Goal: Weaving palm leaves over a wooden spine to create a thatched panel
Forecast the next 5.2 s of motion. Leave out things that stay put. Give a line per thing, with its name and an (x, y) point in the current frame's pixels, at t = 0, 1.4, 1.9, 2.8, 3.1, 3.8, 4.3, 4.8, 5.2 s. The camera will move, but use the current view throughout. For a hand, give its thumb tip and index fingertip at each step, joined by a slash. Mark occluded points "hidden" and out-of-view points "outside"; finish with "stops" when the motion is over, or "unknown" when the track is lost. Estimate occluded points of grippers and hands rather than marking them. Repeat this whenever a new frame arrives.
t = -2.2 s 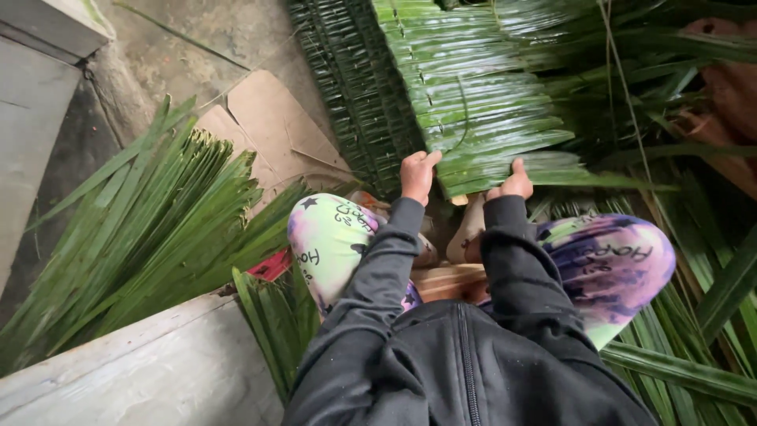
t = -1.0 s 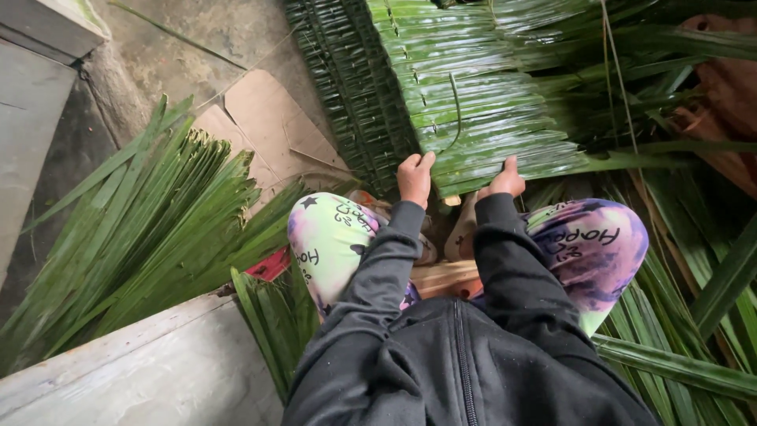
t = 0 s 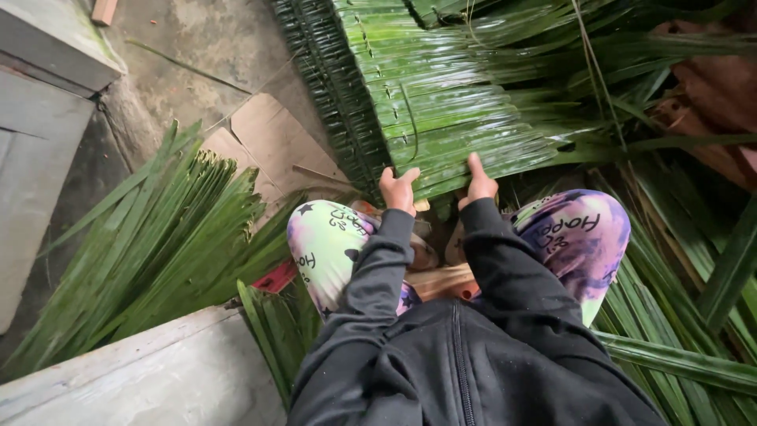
stitched palm leaf panel: (438, 104) (451, 95) (451, 106) (453, 96) (448, 87) (447, 89) (446, 91) (444, 101) (443, 100)
thin stitching strip: (413, 123) (421, 147) (424, 155) (433, 172) (427, 180) (426, 185) (427, 177) stops
left hand: (415, 171)/(403, 170) (403, 134)/(401, 131) (417, 155)/(418, 150) (422, 158)/(420, 166) (421, 162)/(421, 168) (421, 165)/(422, 170) (420, 166)/(419, 168) stops
right hand: (466, 152)/(474, 170) (436, 155)/(445, 167) (435, 156)/(445, 167) (435, 162)/(438, 170) (435, 162)/(438, 170) (434, 157)/(434, 164) (434, 159)/(436, 167) (437, 161)/(443, 169) (435, 163)/(444, 172)

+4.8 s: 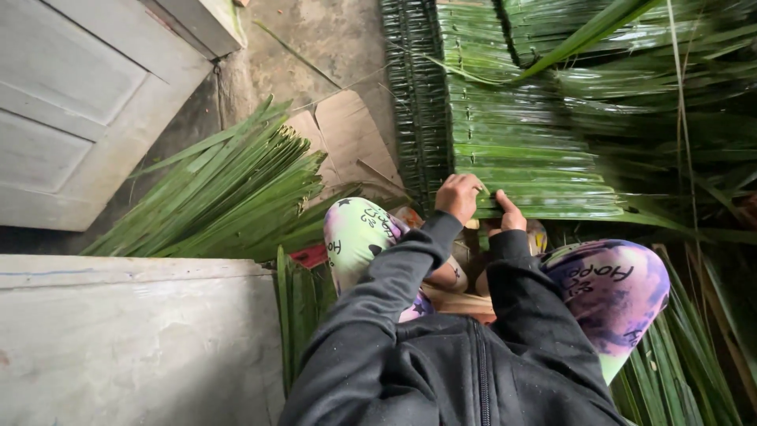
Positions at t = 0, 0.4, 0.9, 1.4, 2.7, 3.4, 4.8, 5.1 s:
stitched palm leaf panel: (520, 133) (519, 131) (524, 129) (525, 127) (530, 119) (539, 111) (531, 111) (529, 113)
thin stitching strip: (483, 189) (482, 192) (484, 190) (491, 179) hidden (474, 208) hidden hidden
left hand: (478, 187)/(478, 187) (479, 192)/(476, 190) (474, 185)/(473, 182) (472, 193)/(478, 184) (478, 222)/(477, 220) (469, 212)/(478, 200) (486, 190)/(493, 182) (488, 192)/(492, 183)
right hand: (497, 187)/(500, 197) (495, 188)/(500, 201) (498, 186)/(498, 195) (504, 180)/(500, 186) (508, 176)/(503, 184) (522, 162)/(513, 169) (509, 164)/(516, 175) (507, 166)/(514, 178)

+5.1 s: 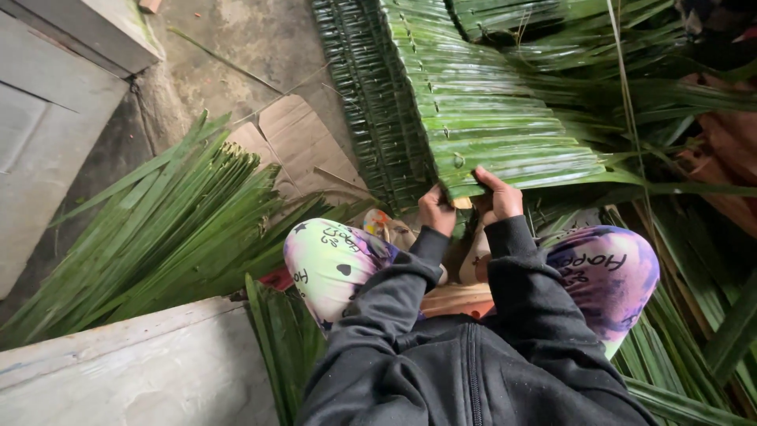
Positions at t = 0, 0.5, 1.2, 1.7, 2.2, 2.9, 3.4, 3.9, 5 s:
stitched palm leaf panel: (485, 109) (487, 112) (477, 121) (467, 122) (462, 123) (466, 113) (470, 110) stops
thin stitching strip: hidden hidden hidden hidden hidden hidden hidden (452, 203) (454, 218)
left hand: (456, 193)/(459, 184) (458, 195)/(459, 189) (460, 187)/(457, 187) (459, 170)/(463, 173) (453, 178)/(459, 181) (461, 183)/(465, 186) (469, 196)/(473, 196) (477, 235)/(471, 233) (483, 258)/(475, 258)
right hand: (472, 164)/(479, 174) (470, 166)/(479, 175) (462, 178)/(475, 186) (459, 187)/(464, 196) (442, 179)/(450, 191) (509, 235)/(509, 244) (452, 170)/(457, 180) (454, 187)/(459, 193) (449, 189)/(454, 193)

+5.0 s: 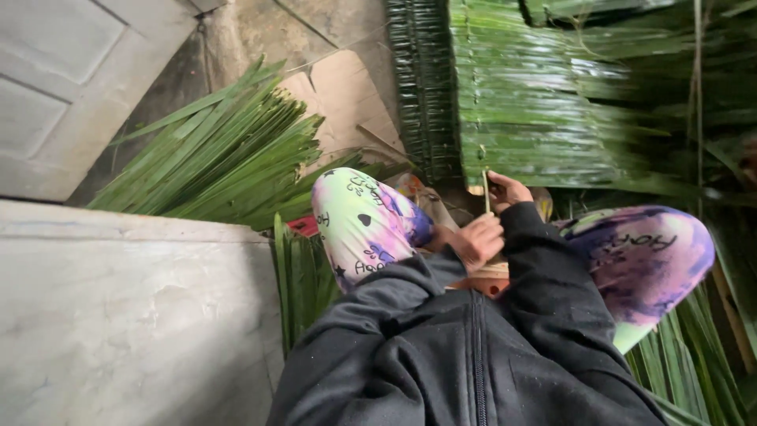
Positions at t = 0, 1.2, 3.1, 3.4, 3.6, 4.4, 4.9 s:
stitched palm leaf panel: (526, 95) (507, 101) stops
long green palm leaf: hidden hidden hidden hidden (298, 262) (264, 206) (210, 200)
left hand: (508, 236)/(500, 236) (278, 264)/(276, 259) (324, 298)/(319, 296) (322, 301)/(316, 297) (305, 295)/(288, 287) (273, 243)/(256, 236) (235, 255)/(211, 236)
right hand: (486, 171)/(490, 177) (517, 223)/(508, 220) (515, 212)/(504, 212) (522, 205)/(503, 210) (520, 209)/(499, 206) (495, 208)/(477, 204) (500, 205)/(482, 201)

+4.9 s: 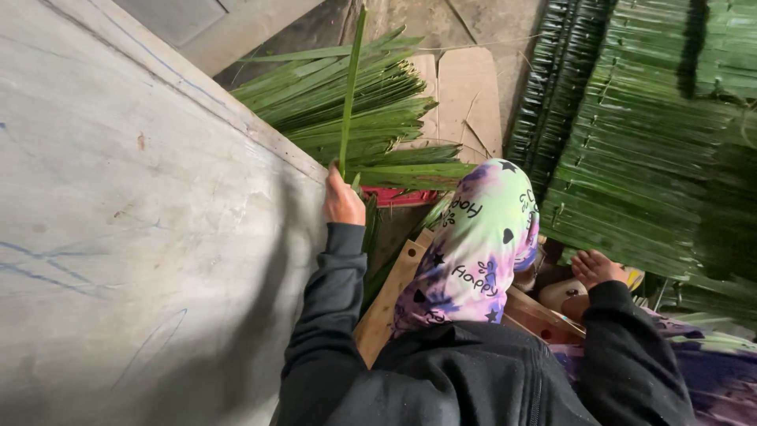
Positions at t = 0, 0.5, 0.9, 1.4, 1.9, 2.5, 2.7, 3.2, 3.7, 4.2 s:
long green palm leaf: (347, 130) (386, 184) (377, 142) (508, 115) (659, 235) (608, 219) (606, 220) (610, 220) (606, 219) (599, 220)
left hand: (344, 191)/(333, 163) (373, 229)/(369, 198) (368, 205)/(353, 174) (456, 185)/(464, 135) (588, 240)/(650, 208) (579, 234)/(627, 218) (584, 236)/(633, 220) (593, 242)/(639, 230) (578, 235)/(622, 223) (567, 210)/(591, 198)
right hand: (606, 253)/(586, 242) (616, 249)/(593, 248) (586, 255)/(581, 255) (558, 249)/(553, 244) (581, 240)/(580, 234) (592, 236)/(601, 235) (619, 220)/(613, 225) (639, 218)/(617, 227) (624, 218)/(610, 228) (613, 221)/(604, 230)

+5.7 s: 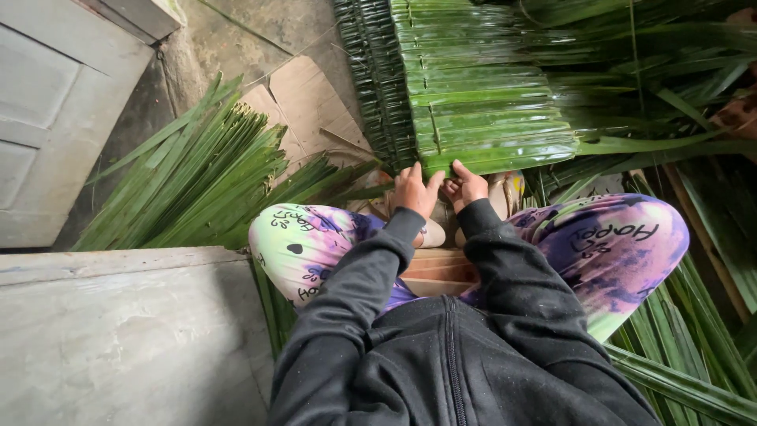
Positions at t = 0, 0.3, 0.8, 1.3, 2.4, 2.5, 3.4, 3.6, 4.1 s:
long green palm leaf: (491, 161) (492, 160) (499, 166) (501, 173) (500, 201) (502, 202) (497, 205) (499, 203) (501, 199)
left hand: (443, 173)/(418, 162) (439, 158)/(430, 156) (436, 164)/(428, 165) (440, 170)/(435, 171) (439, 211)/(427, 197) (439, 211)/(429, 197) (426, 210)/(422, 195) (429, 210)/(424, 195) (429, 212)/(424, 202)
right hand: (452, 160)/(455, 170) (448, 158)/(451, 170) (476, 156)/(491, 169) (477, 166)/(483, 177) (478, 194)/(482, 208) (478, 194)/(482, 209) (482, 198)/(487, 217) (484, 195)/(487, 214) (477, 204)/(482, 209)

